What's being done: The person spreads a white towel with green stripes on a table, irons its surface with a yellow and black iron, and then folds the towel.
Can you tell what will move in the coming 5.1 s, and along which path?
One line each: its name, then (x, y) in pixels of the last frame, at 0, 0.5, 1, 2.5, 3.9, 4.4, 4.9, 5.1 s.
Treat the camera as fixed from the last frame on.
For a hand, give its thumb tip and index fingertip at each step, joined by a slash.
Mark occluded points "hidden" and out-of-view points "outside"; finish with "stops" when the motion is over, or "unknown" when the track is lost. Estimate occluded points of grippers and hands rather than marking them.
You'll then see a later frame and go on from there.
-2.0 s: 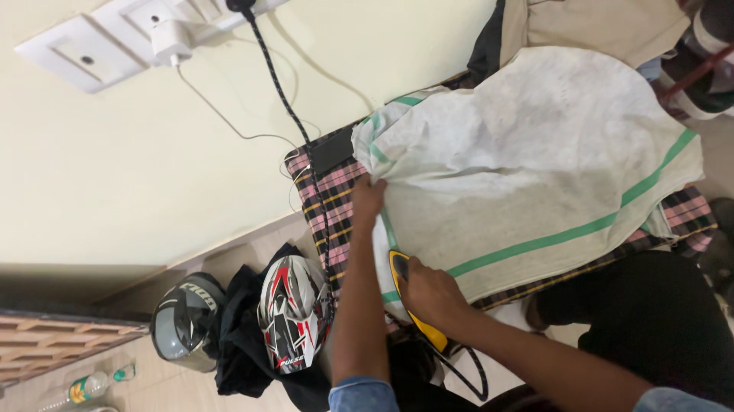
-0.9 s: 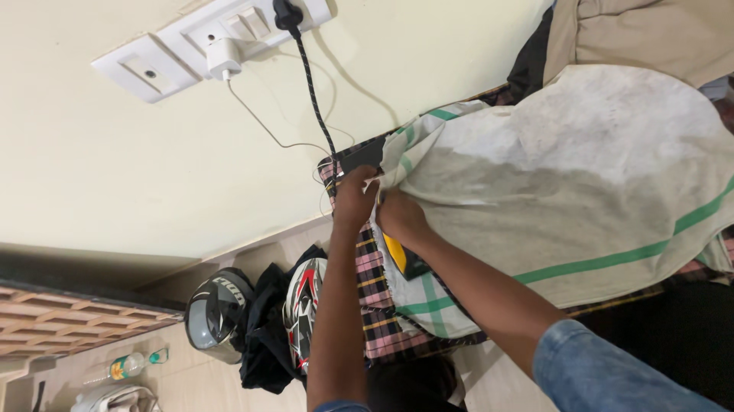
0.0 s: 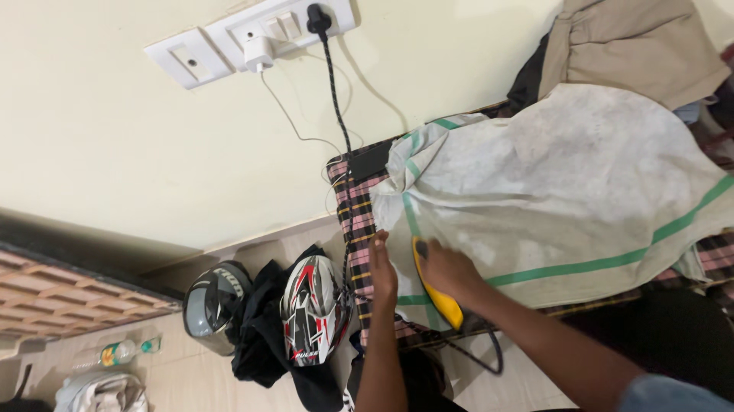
yellow and black iron: (442, 288) (436, 228) (458, 279) (494, 248) (523, 221) (476, 302) (432, 275) (386, 242)
left hand: (377, 243)/(383, 233) (393, 238)/(389, 226) (440, 182)/(439, 152) (451, 212)/(441, 193) (476, 299)/(458, 255) (410, 302)/(399, 277) (355, 308)/(352, 302) (330, 306)/(322, 299)
right hand: (423, 260)/(436, 255) (418, 200)/(430, 195) (442, 254)/(456, 244) (479, 217)/(491, 211) (512, 180)/(519, 186) (450, 281)/(459, 266) (422, 258)/(443, 251) (396, 263)/(409, 251)

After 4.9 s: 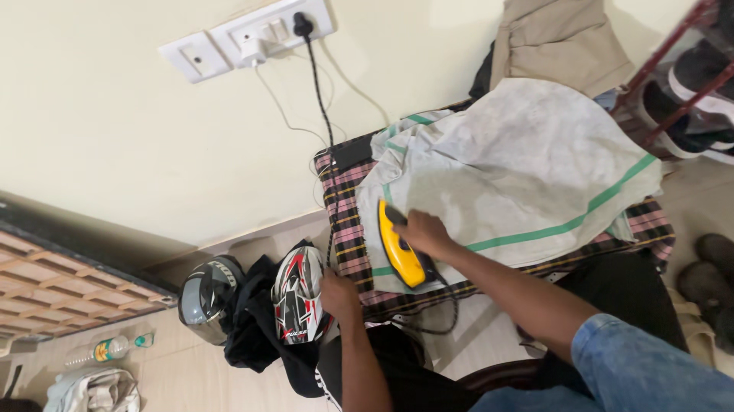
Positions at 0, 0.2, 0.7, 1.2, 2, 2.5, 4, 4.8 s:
white towel with green stripes: (505, 183) (505, 183) (505, 183) (505, 183) (517, 183) (516, 213) (514, 207) (511, 219)
yellow and black iron: (403, 246) (362, 217) (347, 225) stops
left hand: (337, 278)/(335, 274) (315, 275)/(308, 269) (330, 268)/(323, 262) (366, 278)/(360, 274) (421, 273)/(420, 269) (448, 312)/(436, 316) (406, 274)/(389, 256) (386, 282)/(384, 279)
right hand: (392, 228)/(411, 224) (369, 232)/(381, 224) (346, 253)/(356, 233) (390, 252)/(393, 242) (568, 238)/(567, 231) (579, 258)/(586, 258) (505, 242)/(506, 229) (543, 278)/(534, 278)

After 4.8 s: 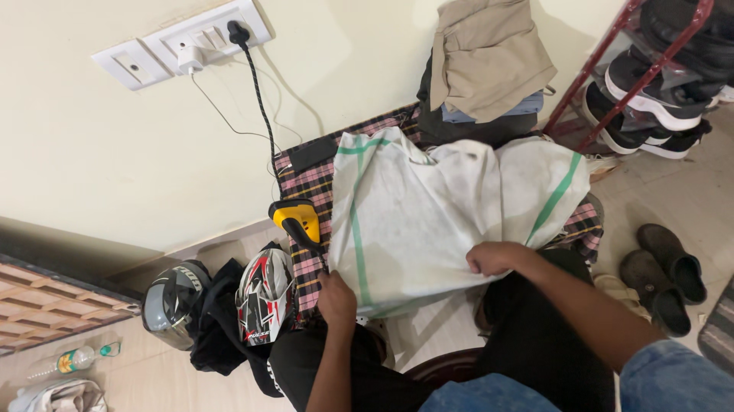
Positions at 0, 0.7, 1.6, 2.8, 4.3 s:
white towel with green stripes: (447, 217) (450, 217) (446, 215) (424, 214) (442, 215)
yellow and black iron: (296, 223) (296, 223) (336, 186) (400, 190) (342, 254)
left hand: (338, 283)/(337, 280) (392, 271)/(364, 243) (378, 261)/(360, 242) (317, 212)/(312, 213) (309, 198)/(308, 196)
right hand: (486, 270)/(479, 271) (461, 199)/(465, 174) (331, 213)/(322, 209) (388, 169)/(395, 183) (329, 240)/(343, 255)

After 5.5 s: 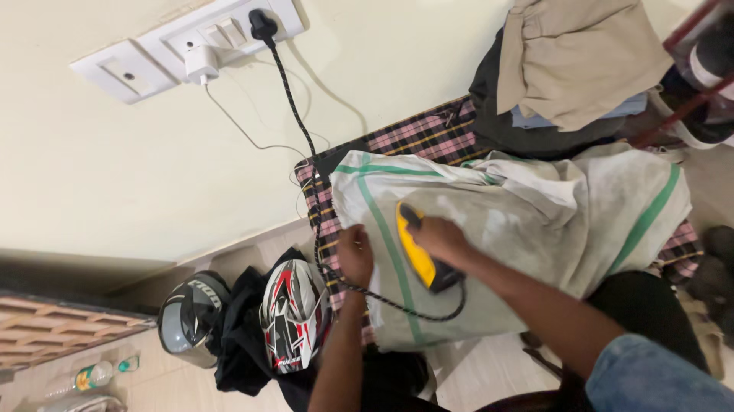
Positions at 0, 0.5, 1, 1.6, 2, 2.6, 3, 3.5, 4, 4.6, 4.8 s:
white towel with green stripes: (505, 240) (505, 240) (505, 240) (505, 240) (505, 240) (516, 255) (514, 247) (510, 256) (509, 243) (508, 254) (516, 247)
yellow and black iron: (427, 250) (535, 268) (487, 290) (341, 267) (330, 270) (339, 261) stops
left hand: (363, 232)/(361, 226) (412, 273)/(387, 248) (373, 296)/(354, 286) (315, 310)/(296, 296) (325, 308)/(318, 294) (410, 310)/(408, 309) (401, 310)/(402, 308) (409, 362)/(410, 360) (450, 322)/(420, 277) (378, 211)/(376, 201) (367, 205)/(364, 202)
right hand: (406, 228)/(422, 237) (522, 241)/(535, 244) (461, 256)/(479, 260) (348, 288)/(355, 265) (342, 299)/(341, 275) (550, 245)/(548, 222) (551, 258)/(550, 257) (552, 298)/(555, 296) (488, 169)/(486, 159) (518, 214)/(506, 197) (530, 192)/(517, 176)

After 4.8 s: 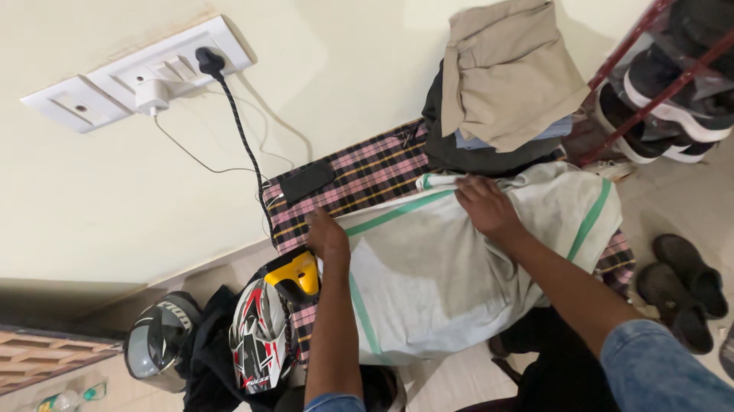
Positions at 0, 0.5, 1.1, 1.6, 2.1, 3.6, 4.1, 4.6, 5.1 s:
white towel with green stripes: (464, 257) (461, 252) (466, 261) (466, 261) (466, 261) (451, 255) (448, 244) (436, 246) (438, 251)
yellow and black iron: (294, 276) (294, 276) (295, 280) (421, 224) (438, 298) (359, 298) (345, 254) (370, 307) (312, 260)
left hand: (325, 221)/(322, 217) (335, 225)/(329, 213) (388, 302)/(365, 280) (361, 280)/(335, 262) (309, 254)/(301, 248) (299, 253)/(289, 237) (323, 280)/(315, 283) (303, 283)/(294, 276) (286, 280)/(288, 274)
right hand: (470, 206)/(458, 192) (448, 204)/(441, 188) (294, 306)/(309, 288) (461, 208)/(450, 224) (431, 273)/(442, 288) (349, 277)/(369, 287) (328, 240)/(351, 239) (356, 297)/(379, 296) (293, 237)/(316, 243)

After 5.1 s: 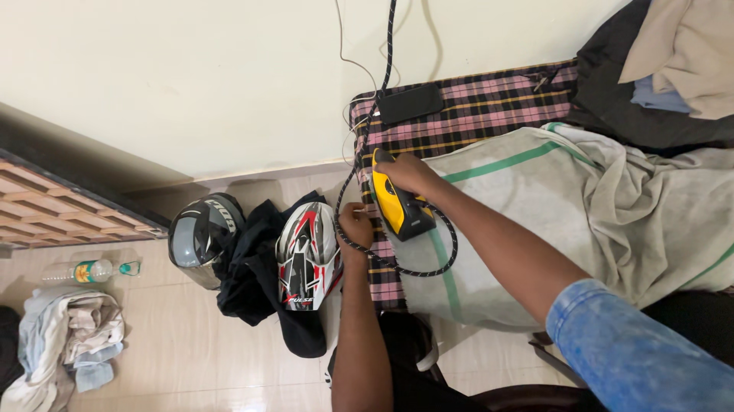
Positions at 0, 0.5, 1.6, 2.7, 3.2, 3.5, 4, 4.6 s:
white towel with green stripes: (562, 217) (562, 217) (562, 217) (570, 233) outside (610, 265) (612, 258) (632, 257)
yellow and black iron: (399, 197) (431, 295) (486, 115) (499, 84) stops
left hand: (360, 212)/(362, 206) (377, 217)/(375, 219) (385, 200)/(399, 192) (444, 216)/(453, 210) (624, 350)/(613, 357) (596, 283)/(574, 296) (549, 313)/(543, 307) (437, 237)/(438, 236)
right hand: (378, 168)/(397, 181) (410, 278)/(434, 294) (479, 131)/(477, 138) (594, 159)/(591, 145) (650, 192)/(607, 172) (637, 163)/(601, 138) (670, 163)/(658, 157) outside

